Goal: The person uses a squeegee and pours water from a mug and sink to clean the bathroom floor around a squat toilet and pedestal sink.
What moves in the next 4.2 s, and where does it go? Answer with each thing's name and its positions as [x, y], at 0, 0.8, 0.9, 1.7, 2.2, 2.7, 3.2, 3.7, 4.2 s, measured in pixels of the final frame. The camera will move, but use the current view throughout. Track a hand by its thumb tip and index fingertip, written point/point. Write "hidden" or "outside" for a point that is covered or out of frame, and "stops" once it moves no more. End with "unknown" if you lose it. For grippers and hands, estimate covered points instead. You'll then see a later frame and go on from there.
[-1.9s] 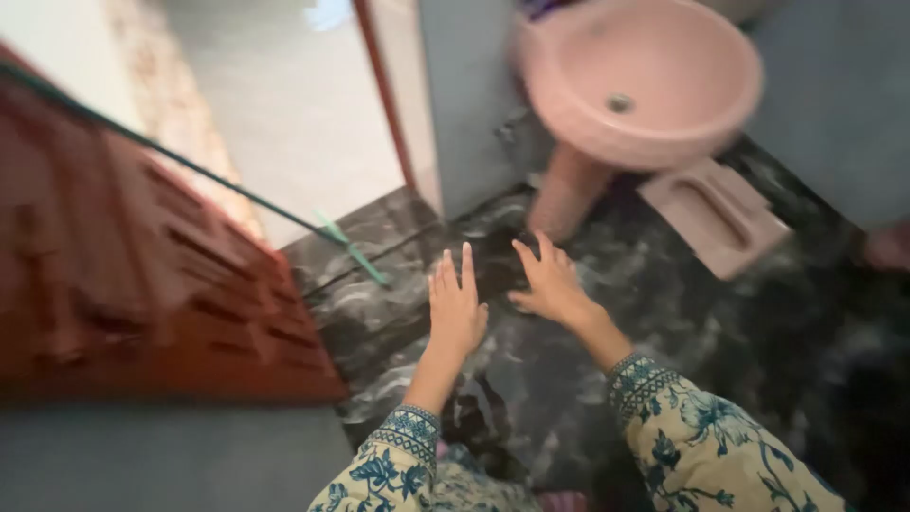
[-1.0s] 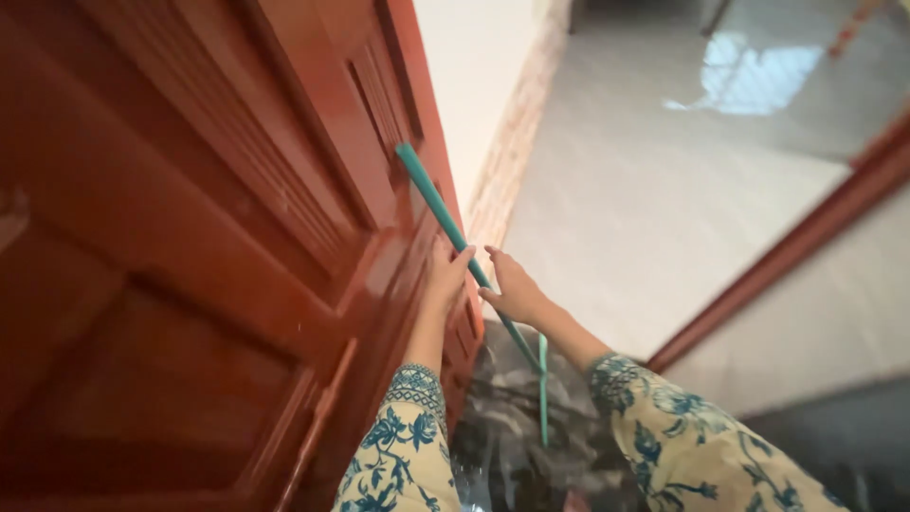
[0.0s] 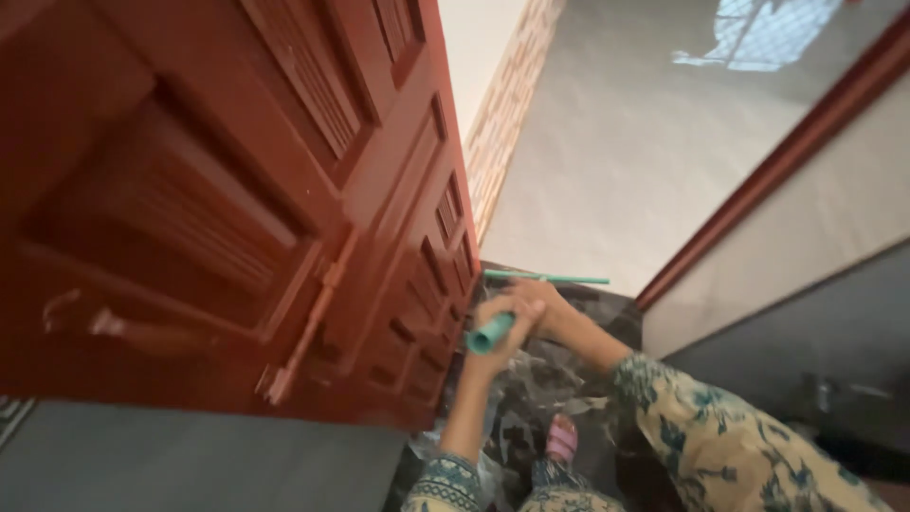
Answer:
teal long-handled floor squeegee: [508, 319] [531, 449] [534, 443] [610, 408] [627, 494] outside outside [596, 430] [650, 508]
left hand: [538, 306]/[524, 322] outside outside [687, 494]/[669, 508] outside outside outside outside outside
right hand: [506, 332]/[496, 316] [517, 501]/[520, 491] [521, 501]/[524, 490] [612, 443]/[614, 429] outside outside outside [612, 473]/[623, 480] outside

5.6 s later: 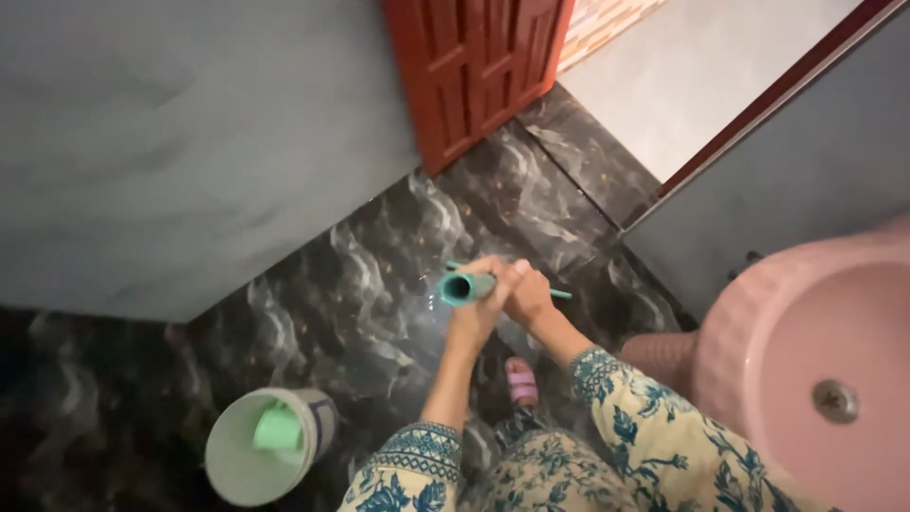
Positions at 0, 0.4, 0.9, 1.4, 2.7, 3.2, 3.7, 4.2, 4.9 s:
teal long-handled floor squeegee: [486, 284] [568, 184] [545, 220] [433, 388] [380, 231] [403, 341] outside [539, 348] outside
left hand: [521, 268]/[502, 289] [573, 152]/[561, 181] [543, 194]/[529, 218] [405, 397]/[395, 426] [402, 218]/[393, 230] [428, 357]/[426, 380] outside [605, 415]/[593, 426] outside
right hand: [493, 286]/[488, 271] [557, 203]/[565, 198] [539, 243]/[549, 233] [439, 381]/[449, 372] [393, 237]/[376, 237] [415, 352]/[404, 340] [453, 509]/[453, 487] [533, 331]/[519, 317] outside

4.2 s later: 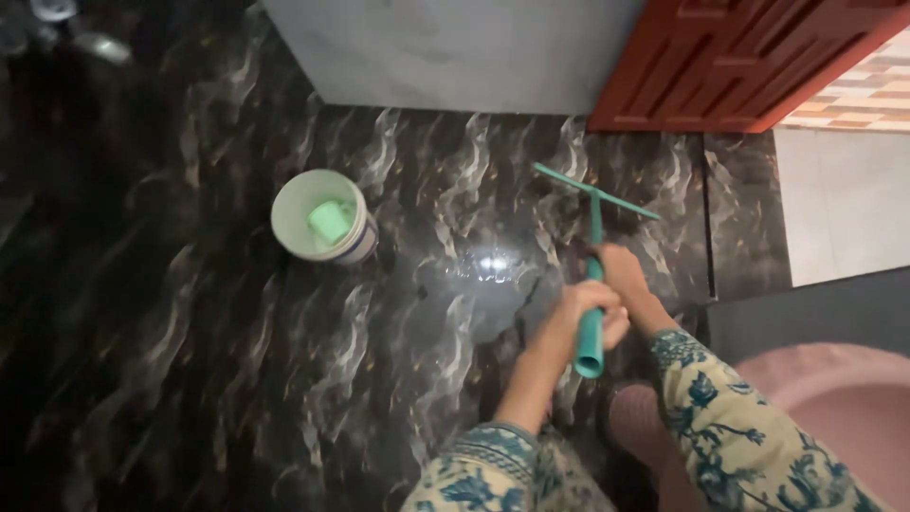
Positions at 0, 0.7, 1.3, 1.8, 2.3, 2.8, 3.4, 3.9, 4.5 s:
teal long-handled floor squeegee: [594, 266] [387, 339] [389, 201] [316, 67] [278, 116] [360, 196] [367, 303] [444, 126] [410, 192]
left hand: [623, 317]/[606, 318] [389, 349]/[379, 364] [359, 203]/[342, 202] [305, 41]/[298, 56] [243, 86]/[251, 104] [333, 178]/[338, 195] [359, 275]/[360, 301] [435, 100]/[428, 106] [390, 182]/[393, 195]
right hand: [589, 271]/[586, 253] [400, 341]/[409, 334] [408, 210]/[419, 201] [339, 101]/[333, 96] [308, 147]/[306, 132] [386, 217]/[382, 204] [405, 300]/[407, 290] [462, 141]/[457, 137] [430, 208]/[423, 201]

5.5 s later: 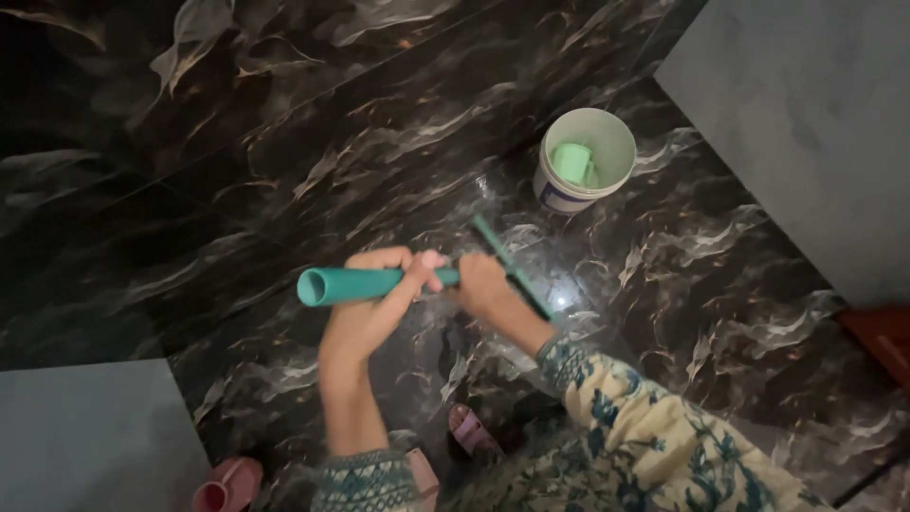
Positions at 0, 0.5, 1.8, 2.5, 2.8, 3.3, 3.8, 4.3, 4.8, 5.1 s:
teal long-handled floor squeegee: [449, 277] [485, 198] [292, 374] [436, 253] [506, 280] [583, 262] [675, 180] [692, 203] [583, 309] [603, 261]
left hand: [430, 261]/[432, 288] [470, 156]/[473, 180] [254, 349]/[247, 353] [463, 252]/[433, 253] [547, 217]/[517, 220] [661, 250]/[645, 262] [725, 194]/[708, 213] [755, 181]/[744, 210] [801, 256]/[788, 294] [781, 256]/[771, 290]
right hand: [450, 292]/[464, 274] [484, 220]/[493, 207] [297, 386]/[315, 359] [439, 294]/[417, 293] [499, 219]/[504, 251] [586, 253]/[598, 258] [694, 157]/[685, 160] [702, 187]/[701, 186] [578, 317]/[585, 306] [610, 224]/[600, 214]

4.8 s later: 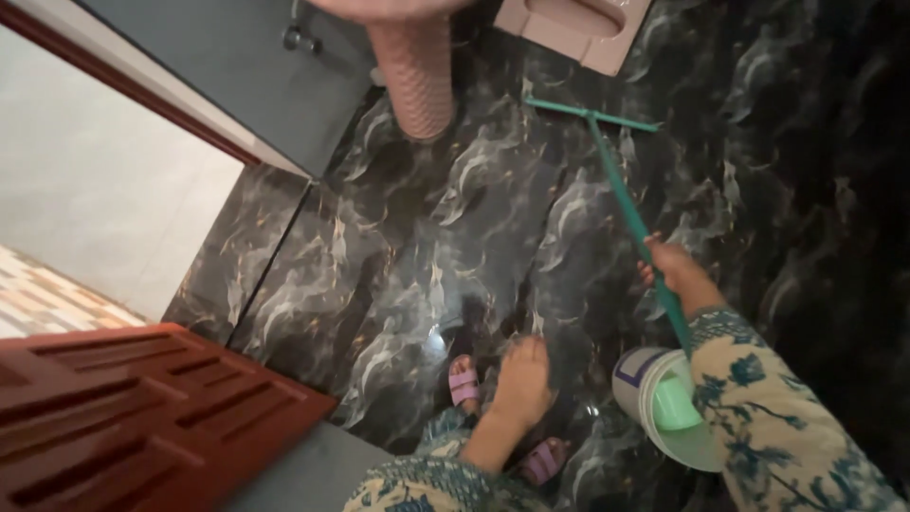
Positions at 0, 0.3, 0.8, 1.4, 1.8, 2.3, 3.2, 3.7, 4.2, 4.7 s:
teal long-handled floor squeegee: [643, 245] [698, 281] [591, 294] [425, 274] [563, 202] [656, 157] [476, 129] [594, 98] [686, 7] [599, 125]
left hand: [551, 389]/[543, 339] [568, 377]/[558, 334] [567, 355]/[553, 324] [419, 368]/[392, 344] [475, 321]/[452, 298] [559, 255]/[532, 226] [516, 179]/[482, 164] [644, 106]/[600, 106] [712, 68]/[676, 82] [778, 80]/[752, 108]
right hand: [645, 234]/[641, 250] [739, 313]/[736, 327] [641, 310]/[648, 302] [439, 274]/[460, 265] [581, 197]/[609, 195] [718, 143]/[747, 141] [505, 120]/[490, 110] [634, 81]/[605, 80] outside [613, 96]/[593, 109]

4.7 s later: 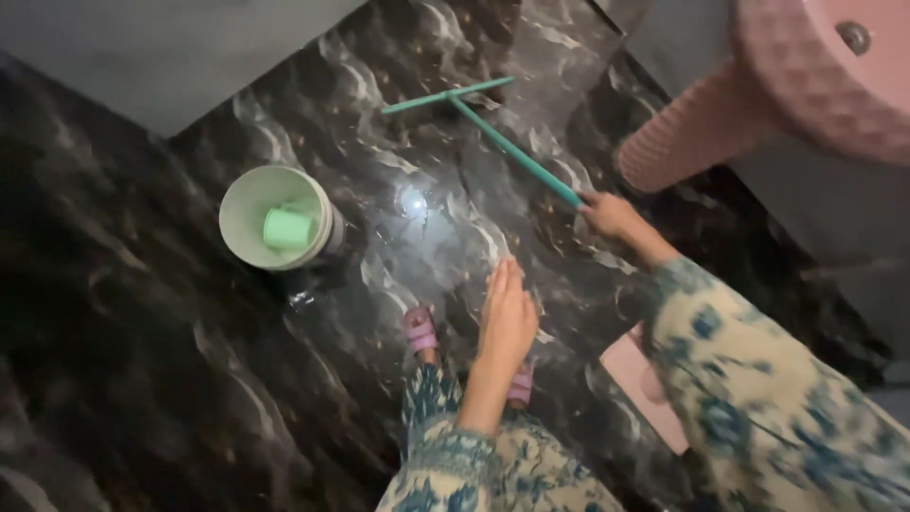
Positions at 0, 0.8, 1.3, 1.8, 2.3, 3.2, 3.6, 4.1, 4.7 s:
teal long-handled floor squeegee: [557, 186] [707, 358] [794, 485] [772, 422] [731, 347] outside [878, 419] [875, 370] outside
left hand: [523, 295]/[508, 259] [635, 417]/[619, 374] outside/[766, 471] [729, 460]/[739, 417] [705, 471]/[707, 412] outside/[806, 495] [773, 486]/[805, 437] [793, 431]/[821, 384] [731, 448]/[773, 418]
right hand: [579, 207]/[575, 190] [759, 391]/[743, 362] outside/[847, 504] [800, 450]/[787, 418] [743, 359]/[728, 342] outside [894, 440]/[883, 415] [904, 387]/[886, 363] outside

